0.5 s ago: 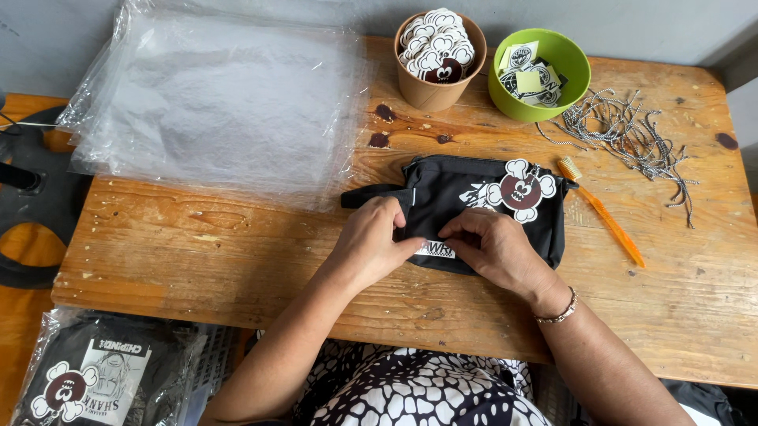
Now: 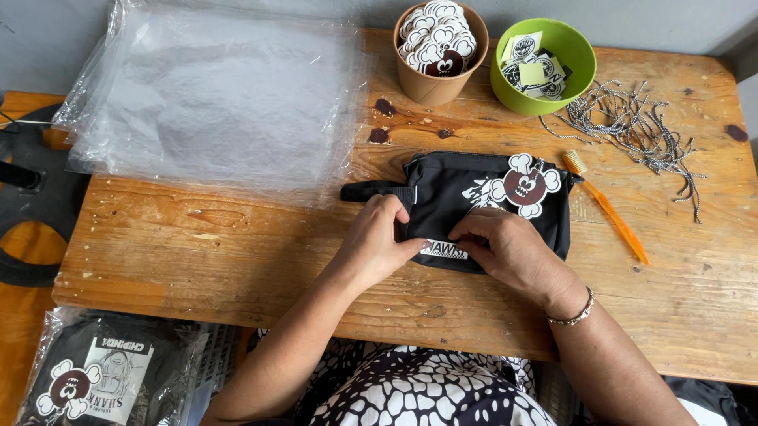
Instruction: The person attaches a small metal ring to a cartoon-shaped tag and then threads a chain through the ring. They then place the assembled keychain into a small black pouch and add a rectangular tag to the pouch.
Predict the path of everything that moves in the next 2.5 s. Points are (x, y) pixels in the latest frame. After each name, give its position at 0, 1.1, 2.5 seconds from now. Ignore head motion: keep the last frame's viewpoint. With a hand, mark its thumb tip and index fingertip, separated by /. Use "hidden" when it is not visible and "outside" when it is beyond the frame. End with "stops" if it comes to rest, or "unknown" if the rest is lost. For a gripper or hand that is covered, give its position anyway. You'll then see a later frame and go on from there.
black zip pouch with cartoon tag: (486, 205) (491, 210) (489, 262)
left hand: (421, 245)/(403, 221) (429, 251)/(410, 218) (420, 244)/(431, 195)
right hand: (457, 244)/(453, 238) (466, 259)/(460, 249) (426, 160)/(432, 169)

